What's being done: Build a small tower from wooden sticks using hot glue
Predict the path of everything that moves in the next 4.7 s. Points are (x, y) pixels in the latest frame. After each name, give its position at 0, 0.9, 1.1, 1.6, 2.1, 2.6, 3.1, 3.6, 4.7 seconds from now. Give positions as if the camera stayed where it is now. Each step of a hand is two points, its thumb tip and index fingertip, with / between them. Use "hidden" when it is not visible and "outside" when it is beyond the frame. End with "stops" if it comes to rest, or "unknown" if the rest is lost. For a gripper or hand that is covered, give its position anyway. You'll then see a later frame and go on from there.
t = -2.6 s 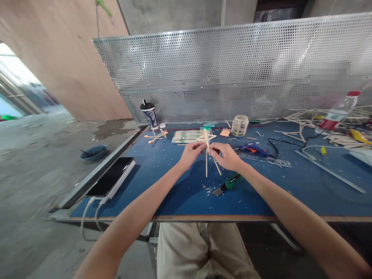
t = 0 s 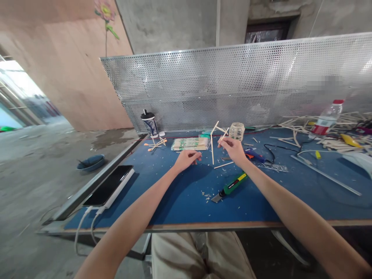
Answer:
glued wooden stick frame: (217, 137) (206, 147) (205, 148) (205, 149) (192, 141) (186, 146) (168, 153) stops
left hand: (202, 153)/(202, 157) (199, 149)/(200, 148) (199, 150)/(200, 149) (199, 149)/(199, 149) (185, 140)/(187, 140) (182, 143)/(182, 144) (171, 154)/(169, 155) (162, 145)/(158, 146) (196, 153)/(198, 153)
right hand: (220, 142)/(219, 145) (213, 149)/(211, 153) (212, 149)/(211, 152) (214, 148)/(212, 151) (224, 165)/(223, 165) (221, 163)/(222, 165) (206, 150)/(206, 148) (212, 153)/(214, 153) (222, 147)/(219, 148)

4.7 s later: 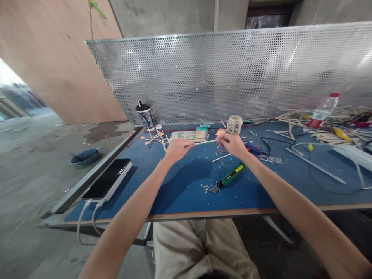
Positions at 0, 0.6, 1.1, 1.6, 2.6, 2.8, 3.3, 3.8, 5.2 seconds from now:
wooden chopstick: hidden hidden (201, 146) (206, 149) (208, 143) (206, 149) (206, 154) stops
wooden chopstick: hidden hidden (201, 146) (206, 149) (203, 159) stops
clear chopstick wrapper: (205, 142) (210, 137) (233, 124) (240, 138) stops
left hand: (194, 146)/(196, 146) (192, 143)/(193, 146) (193, 148)/(194, 148) (201, 152)/(203, 153) (202, 154)/(199, 159) (196, 147)/(194, 149) (196, 154)/(197, 155) (197, 153)/(198, 154) (190, 152)/(191, 154)
right hand: (220, 140)/(217, 141) (232, 132)/(228, 132) (251, 129)/(250, 129) (216, 149)/(213, 150) (223, 143)/(223, 145) (220, 149)/(221, 150) (217, 153)/(217, 154) (218, 152)/(218, 154) (220, 153)/(221, 153)

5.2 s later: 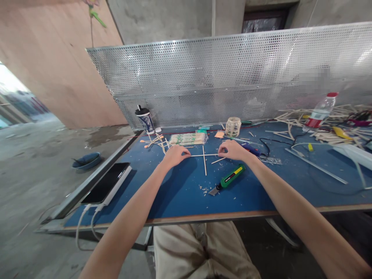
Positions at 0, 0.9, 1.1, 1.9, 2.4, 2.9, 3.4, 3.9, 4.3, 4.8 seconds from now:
left hand: (190, 155)/(190, 156) (189, 153)/(189, 155) (185, 143)/(186, 144) (166, 135)/(167, 136) (194, 151)/(195, 152) (198, 155)/(199, 156) (194, 150)/(195, 150) (191, 155)/(192, 156) (193, 155)/(194, 156) (195, 154)/(196, 156)
right hand: (219, 155)/(220, 155) (220, 153)/(220, 154) (221, 148)/(221, 150) (222, 146)/(221, 148) (215, 156)/(214, 156) (216, 155)/(215, 156) (218, 151)/(217, 152) (219, 152)/(219, 153) stops

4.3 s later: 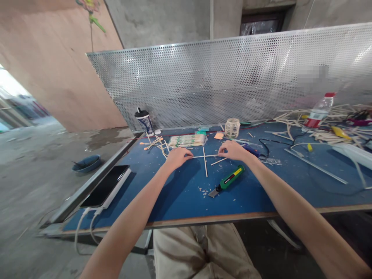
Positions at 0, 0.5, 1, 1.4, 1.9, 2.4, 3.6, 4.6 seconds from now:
left hand: (192, 157)/(193, 157) (194, 156)/(195, 158) (195, 156)/(196, 158) (195, 156)/(196, 158) (186, 148)/(186, 149) (190, 153)/(191, 153) (189, 151)/(190, 151) (197, 157)/(197, 159)

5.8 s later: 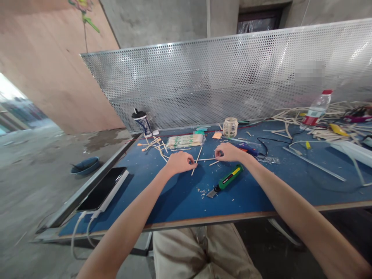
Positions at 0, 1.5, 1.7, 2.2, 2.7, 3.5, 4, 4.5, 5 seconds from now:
wooden chopstick: (205, 160) (207, 149) (206, 152) (200, 141) (206, 148) (209, 150) (208, 149) (197, 143) (214, 161)
wooden chopstick: (198, 159) (195, 149) stops
green and yellow utility knife: (227, 180) (227, 180) (227, 180) (229, 180) (254, 156) (275, 147) (279, 156) (277, 152) (238, 148)
clear plastic ruler: (264, 159) (264, 159) (264, 159) (264, 159) (264, 159) (264, 159) (260, 160) (248, 160) (220, 180)
blue hot glue gun: (248, 150) (248, 150) (248, 150) (248, 150) (248, 150) (242, 144) (239, 143) stops
left hand: (197, 166)/(193, 166) (198, 150)/(197, 141) (197, 154)/(199, 152) (190, 150)/(194, 148) (195, 155)/(197, 156) (200, 158)/(201, 156) (195, 153)/(200, 154) (189, 150)/(193, 153) (202, 162)/(204, 167)
right hand: (218, 158)/(218, 159) (222, 151)/(222, 152) (221, 152)/(221, 153) (236, 179)/(229, 170) (263, 158)/(258, 153) (275, 153)/(274, 152) (279, 159)/(288, 161) (268, 159)/(273, 162) (236, 154)/(234, 154)

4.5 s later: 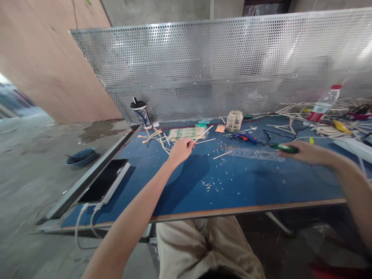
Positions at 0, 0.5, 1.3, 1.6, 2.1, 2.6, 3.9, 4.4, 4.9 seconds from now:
wooden chopstick: (201, 136) (219, 155) (219, 168) (220, 167) stops
green and yellow utility knife: (283, 147) (242, 142) (237, 163) (239, 159) (238, 158) (238, 160) (235, 155) (235, 151) (242, 140)
clear plastic ruler: (255, 154) (224, 173) stops
left hand: (193, 143)/(196, 146) (207, 156)/(208, 161) (202, 165)/(202, 166) (197, 165)/(197, 166) (200, 167)/(200, 168) (201, 165)/(201, 167) (201, 168)/(201, 168) (198, 161)/(198, 163) (198, 159)/(199, 162)
right hand: (275, 154)/(278, 157) (242, 148)/(239, 148) (237, 169)/(243, 168) (238, 166)/(246, 165) (238, 164)/(242, 163) (239, 167)/(245, 168) (238, 165)/(249, 164) (238, 160)/(238, 159) (242, 148)/(238, 145)

